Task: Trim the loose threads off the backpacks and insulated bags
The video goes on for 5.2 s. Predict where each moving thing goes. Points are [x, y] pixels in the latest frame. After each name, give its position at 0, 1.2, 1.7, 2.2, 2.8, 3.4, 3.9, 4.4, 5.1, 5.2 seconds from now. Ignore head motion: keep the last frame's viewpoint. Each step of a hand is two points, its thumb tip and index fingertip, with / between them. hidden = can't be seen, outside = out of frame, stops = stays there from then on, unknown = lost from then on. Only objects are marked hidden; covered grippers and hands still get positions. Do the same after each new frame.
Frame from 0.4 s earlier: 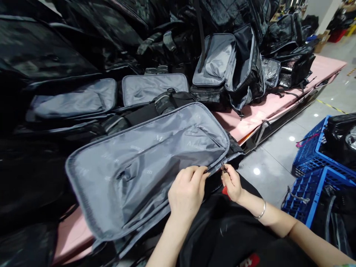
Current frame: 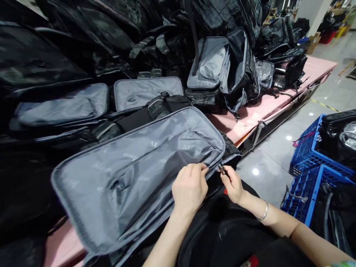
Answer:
camouflage backpack with grey lining: [145, 178] [144, 180] [151, 178] [156, 176] [154, 179] [150, 182] [146, 186] stops
red-handled thread snips: [223, 172] [223, 169] [222, 178] [221, 187] [216, 186] [209, 207] [215, 200] [212, 202] [204, 206] [205, 205]
left hand: [203, 169]/[205, 169] [199, 168]/[201, 171] [155, 209]/[160, 195] [158, 236]/[161, 230] [183, 205]/[192, 209] [185, 209]/[195, 213] [183, 209]/[194, 211] [182, 210]/[194, 211] [179, 211]/[192, 212] [176, 213]/[188, 214]

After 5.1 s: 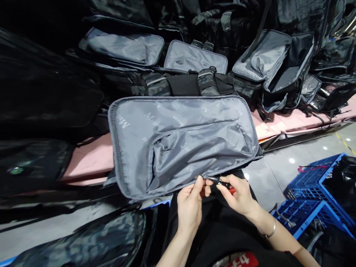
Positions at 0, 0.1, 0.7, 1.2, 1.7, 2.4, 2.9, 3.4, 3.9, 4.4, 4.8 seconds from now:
camouflage backpack with grey lining: [185, 141] [184, 141] [180, 137] [178, 139] [177, 138] [187, 137] [187, 143] [194, 163] [195, 159] [197, 148] [195, 151]
red-handled thread snips: [221, 183] [222, 183] [231, 175] [227, 170] [224, 170] [233, 173] [258, 167] [258, 158] [259, 148] [260, 153] [267, 163]
left hand: [204, 177]/[210, 183] [201, 177]/[206, 183] [207, 173]/[202, 176] [206, 177]/[201, 180] [207, 176]/[201, 178] [204, 178]/[203, 181] [116, 202]/[118, 198] [118, 221]/[123, 205] [107, 191]/[110, 189] [128, 192]/[133, 191] [131, 195]/[141, 195]
right hand: [220, 188]/[219, 183] [222, 188]/[220, 184] [232, 174]/[230, 173] [229, 171]/[226, 170] [226, 171]/[224, 171] [232, 174]/[230, 173] [247, 164]/[247, 159] unknown

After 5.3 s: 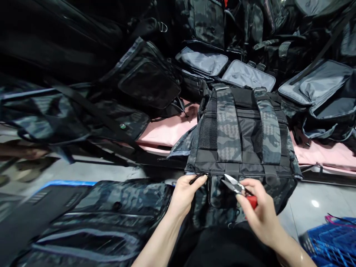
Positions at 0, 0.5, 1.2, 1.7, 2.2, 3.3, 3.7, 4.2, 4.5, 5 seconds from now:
camouflage backpack with grey lining: [244, 148] [243, 148] [242, 152] [242, 138] [248, 143] [230, 137] [225, 136] [233, 138] [235, 158] [244, 139]
red-handled thread snips: [240, 190] [224, 184] [223, 183] [223, 181] [295, 180] [286, 196] [278, 201] [287, 196] [293, 193] [285, 191]
left hand: [208, 177]/[207, 176] [208, 177]/[208, 177] [183, 177]/[190, 173] unknown
right hand: [243, 196]/[242, 185] [222, 186]/[222, 183] [222, 178]/[216, 171] [226, 176]/[220, 173] [300, 181]/[288, 172] [278, 193]/[281, 189] [269, 195]/[272, 195] [280, 188]/[281, 187] [286, 184]/[287, 184] [281, 183]/[280, 176]

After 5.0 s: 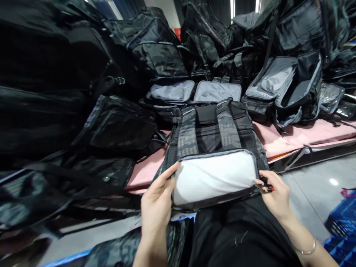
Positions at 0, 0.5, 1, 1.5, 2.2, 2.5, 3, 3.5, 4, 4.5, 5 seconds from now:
camouflage backpack with grey lining: [214, 152] [214, 168] [212, 156] [212, 156] [212, 154] [213, 154] [212, 155] [210, 154] [212, 156] stops
red-handled thread snips: [265, 188] [285, 185] [237, 198] [213, 205] [211, 207] [221, 200] [220, 203] [222, 203] [266, 195] [253, 208] [253, 208]
right hand: [260, 181]/[258, 175] [269, 178]/[266, 183] [238, 200]/[233, 193] [216, 203]/[212, 205] [215, 208]/[211, 209] [220, 202]/[216, 200] [220, 206]/[217, 204] [226, 203]/[222, 202] [260, 199]/[261, 192] [251, 214]/[250, 206] [251, 214]/[251, 206]

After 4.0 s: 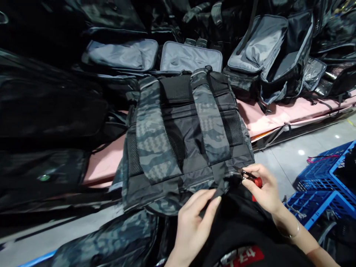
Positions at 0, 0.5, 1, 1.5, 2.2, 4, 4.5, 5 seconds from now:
camouflage backpack with grey lining: [186, 139] [187, 138] [187, 138] [187, 139] [185, 137] [123, 137] [181, 119] [180, 121]
red-handled thread snips: [249, 177] [235, 191] [235, 191] [234, 190] [230, 182] [248, 148] [241, 166] [246, 143]
left hand: [215, 200]/[217, 191] [215, 199]/[216, 191] [214, 197]/[215, 191] [215, 200]/[214, 193] [212, 202]/[209, 191] unknown
right hand: [242, 181]/[244, 174] [233, 197]/[232, 189] [233, 197]/[233, 189] [233, 195]/[233, 192] [217, 185]/[224, 193] [245, 145]/[244, 138] [234, 162]/[229, 162] [244, 139]/[239, 143]

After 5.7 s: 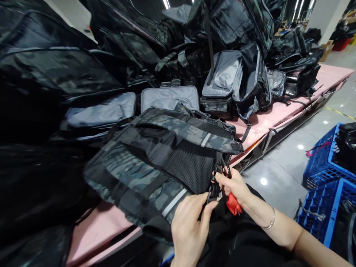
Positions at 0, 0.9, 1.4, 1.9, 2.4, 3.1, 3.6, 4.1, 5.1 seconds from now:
camouflage backpack with grey lining: [164, 165] [163, 167] [166, 165] [166, 170] [163, 169] [164, 170] [166, 172] [169, 177] [167, 177]
red-handled thread snips: [228, 177] [222, 183] [223, 180] [224, 182] [223, 202] [221, 207] [230, 190] [229, 188] [236, 184]
left hand: [213, 203]/[212, 196] [207, 201]/[207, 197] [198, 219]/[198, 202] [193, 255]/[193, 224] [197, 221]/[201, 221] [204, 226]/[205, 223] [172, 245]/[168, 242] [183, 252]/[183, 244] [119, 226]/[112, 202]
right hand: [216, 175]/[219, 176] [206, 194]/[216, 189] [210, 185]/[219, 184] [212, 185]/[220, 185] [220, 207]/[216, 199] [217, 212]/[215, 211] [224, 196]/[223, 187] [219, 189]/[221, 187] [225, 187]/[224, 188]

